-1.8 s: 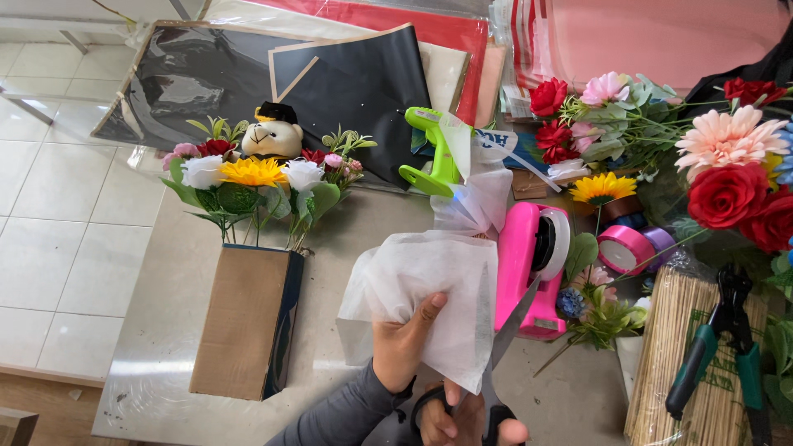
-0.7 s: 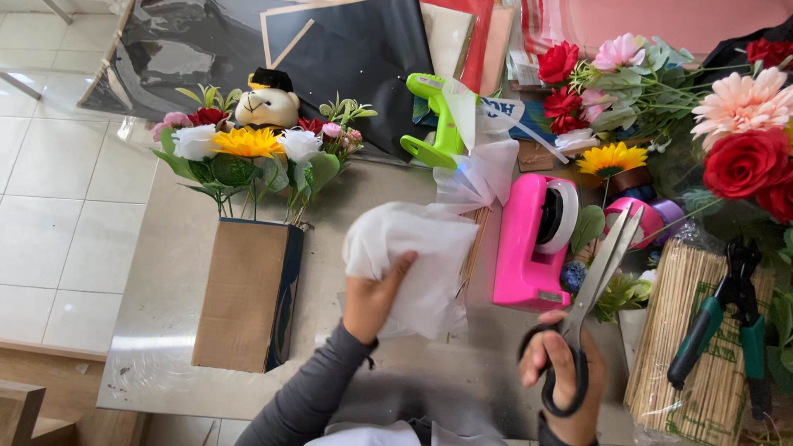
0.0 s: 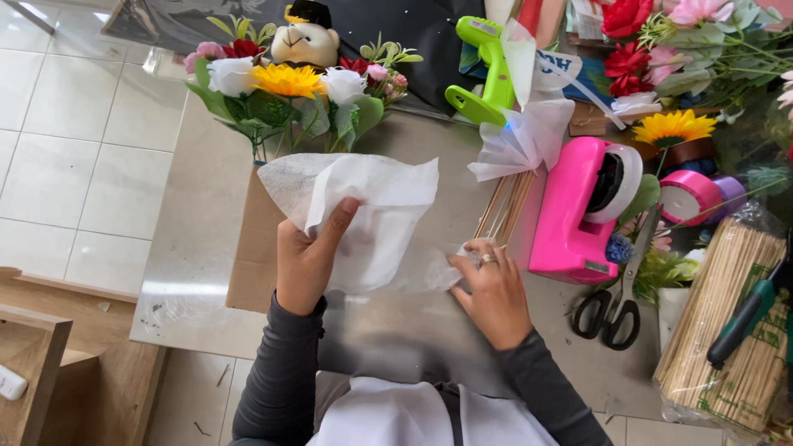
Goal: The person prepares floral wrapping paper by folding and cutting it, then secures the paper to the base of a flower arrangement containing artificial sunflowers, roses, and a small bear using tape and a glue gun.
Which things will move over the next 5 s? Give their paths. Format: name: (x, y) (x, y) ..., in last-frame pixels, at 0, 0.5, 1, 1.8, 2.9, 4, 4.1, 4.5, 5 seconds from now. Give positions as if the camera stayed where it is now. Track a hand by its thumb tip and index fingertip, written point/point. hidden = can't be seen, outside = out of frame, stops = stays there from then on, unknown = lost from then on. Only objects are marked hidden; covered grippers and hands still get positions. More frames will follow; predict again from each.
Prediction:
small bunch of wooden skewers: (502, 211) (502, 211) (502, 211) (502, 211) (511, 221) (548, 312) (555, 297) (570, 280) (578, 288)
white tissue paper square: (359, 211) (387, 284) (556, 274) (473, 325) (443, 312) stops
white tissue paper square: (365, 225) (384, 277) (398, 231) (380, 224) stops
white tissue paper scrap: (444, 269) (444, 173) stops
left hand: (354, 196)/(351, 224) (404, 258)/(391, 269) (372, 197)/(352, 183) (400, 232)/(414, 204) (436, 231)/(453, 225) (557, 316)/(566, 329) (567, 310)/(577, 321) (544, 281)/(553, 290) (548, 288)/(558, 289)
right hand: (456, 283)/(459, 255) (422, 247)/(420, 222) (609, 239)/(614, 251) (466, 344)/(457, 334) (501, 257)/(521, 252) (508, 328)/(502, 312) (504, 314)/(497, 302) (596, 320)/(585, 247) (677, 289)/(613, 254)

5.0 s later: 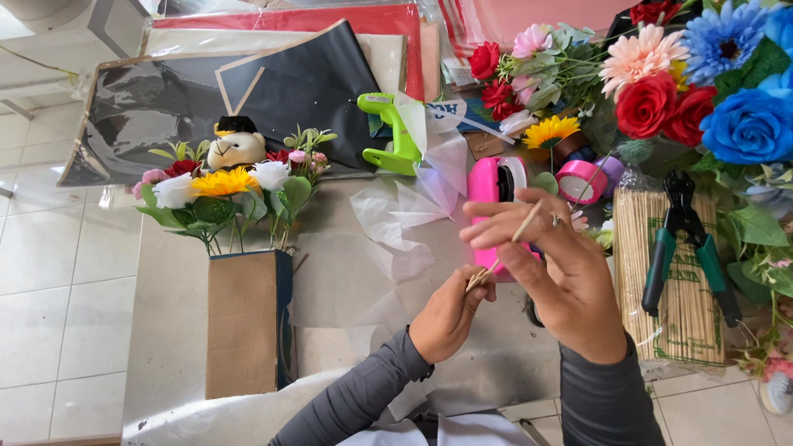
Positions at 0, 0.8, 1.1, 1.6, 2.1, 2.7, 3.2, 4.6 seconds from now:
small bunch of wooden skewers: (480, 276) (633, 329) (593, 233) (591, 250) stops
white tissue paper square: (382, 328) (382, 328) (382, 328) (389, 334) (441, 303) (420, 302) (422, 303) (397, 292)
white tissue paper square: (341, 279) (341, 279) (341, 279) (373, 262) (335, 267) stops
left hand: (478, 287)/(490, 285) (449, 295)/(456, 269) (420, 317)/(428, 307) (405, 253)/(411, 228) (421, 317)/(433, 270) (393, 282)/(405, 268) (385, 322)/(401, 325) (382, 320)/(371, 308)
right hand: (508, 250)/(474, 240) (604, 314)/(596, 321) (591, 269)/(613, 274) (408, 378)/(390, 348) (451, 312)/(450, 294) (495, 275)/(494, 267) (470, 373)/(472, 371) (408, 332)/(399, 301)

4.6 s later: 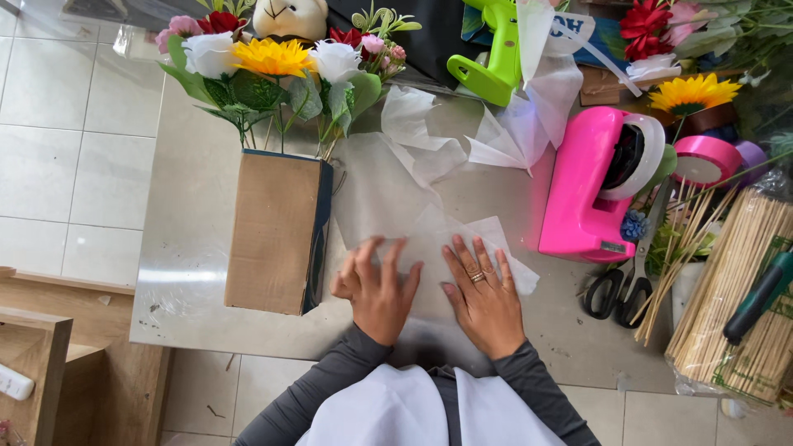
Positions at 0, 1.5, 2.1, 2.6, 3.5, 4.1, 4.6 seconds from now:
white tissue paper square: (465, 254) (524, 275) (578, 274) (579, 263) (533, 248) (567, 293) (527, 286)
left hand: (421, 268)/(413, 253) (544, 280)/(542, 284) (568, 291)/(553, 249) (574, 283)/(565, 287) (508, 228)/(507, 226) (573, 255)/(567, 239) (527, 255)/(520, 252)
right hand: (445, 286)/(443, 251) (528, 306)/(531, 314) (576, 286)/(575, 282) (572, 270)/(567, 270) (561, 269)/(564, 260) (577, 251)/(583, 245) (631, 234)/(637, 236)

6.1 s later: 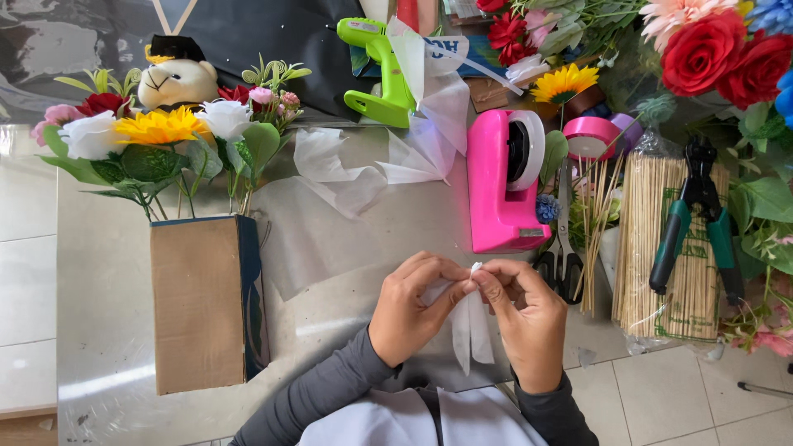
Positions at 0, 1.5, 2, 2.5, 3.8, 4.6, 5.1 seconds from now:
white tissue paper square: (468, 320) (426, 343) (453, 304) (432, 331) (465, 314) (451, 299) (420, 342)
left hand: (472, 283)/(466, 282) (471, 317)/(470, 335) (463, 289)/(448, 283) (459, 315)/(448, 299) (456, 284)/(447, 281) (463, 299)/(449, 284) (443, 296)/(454, 313)
right hand: (479, 277)/(481, 276) (484, 314)/(478, 273) (467, 274)/(461, 267) (456, 287)/(475, 302) (468, 285)/(461, 248) (451, 282)/(460, 287) (458, 298)/(439, 279)

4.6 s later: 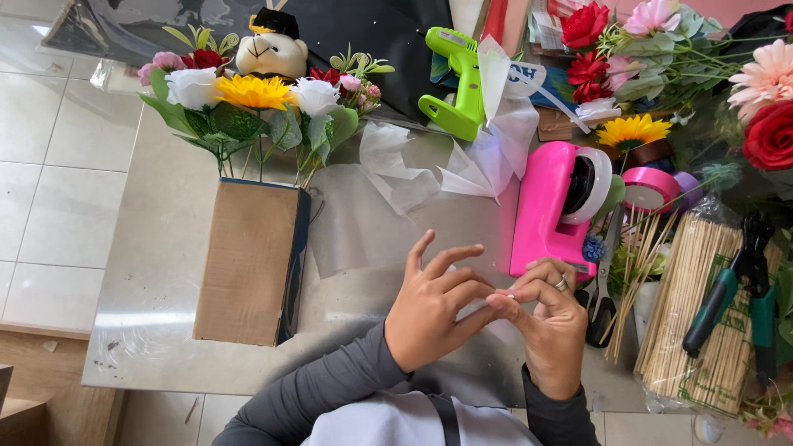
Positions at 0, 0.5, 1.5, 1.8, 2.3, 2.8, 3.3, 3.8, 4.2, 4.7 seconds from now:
white tissue paper square: (486, 312) (446, 347) (493, 167) stops
white tissue paper square: (359, 223) (359, 223) (426, 278) (432, 310) (433, 303) (435, 296) (441, 282) (427, 276) (424, 270) (430, 264)
left hand: (507, 314)/(494, 297) (484, 307)/(491, 326) (438, 356)/(450, 324) (438, 266)/(447, 253) (345, 305)/(342, 304) (364, 370)/(371, 348) (410, 303)/(408, 293) (363, 285)/(365, 278) (361, 294)/(359, 269) (427, 284)/(434, 301)
right hand: (494, 296)/(502, 302) (500, 312)/(481, 290) (466, 313)/(462, 294) (449, 350)/(442, 333) (459, 341)/(455, 329) (439, 389)/(435, 355) (466, 302)/(477, 279) (474, 287)/(486, 252) (475, 274)/(470, 256) (476, 270)/(474, 255)

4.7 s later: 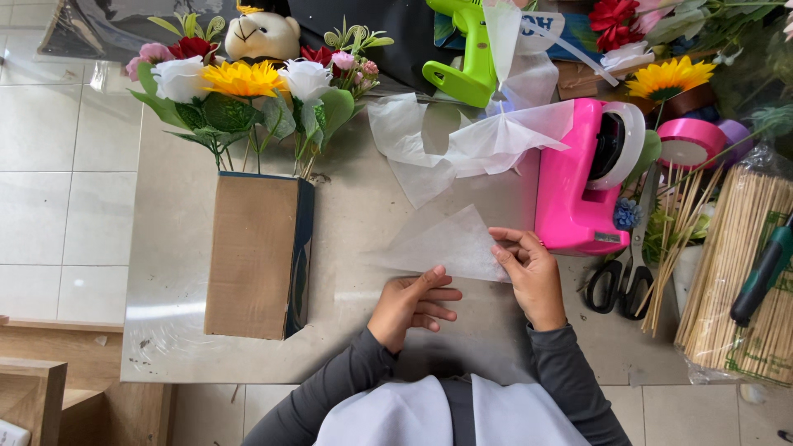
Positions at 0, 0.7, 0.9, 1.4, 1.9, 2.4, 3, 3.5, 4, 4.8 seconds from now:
white tissue paper square: (446, 245) (462, 265) (463, 265) (470, 270) (480, 255) (477, 265) (503, 251) (512, 248) (510, 248) (465, 248)
left hand: (442, 268)/(451, 283) (448, 279)/(433, 310) (451, 272)/(425, 299) (490, 293)/(468, 332) (486, 249)/(494, 248) (491, 261)/(501, 257) (520, 277)/(517, 289) (518, 285)/(509, 286) (514, 284)/(498, 271) (446, 243)/(439, 201)
right hand: (494, 249)/(492, 233) (464, 285)/(461, 311) (466, 284)/(470, 318) (480, 293)/(465, 300) (530, 287)/(539, 272) (524, 288)/(523, 277) (532, 281)/(530, 279) (524, 286)/(521, 282) (516, 289)/(519, 290) (517, 270)/(516, 266)

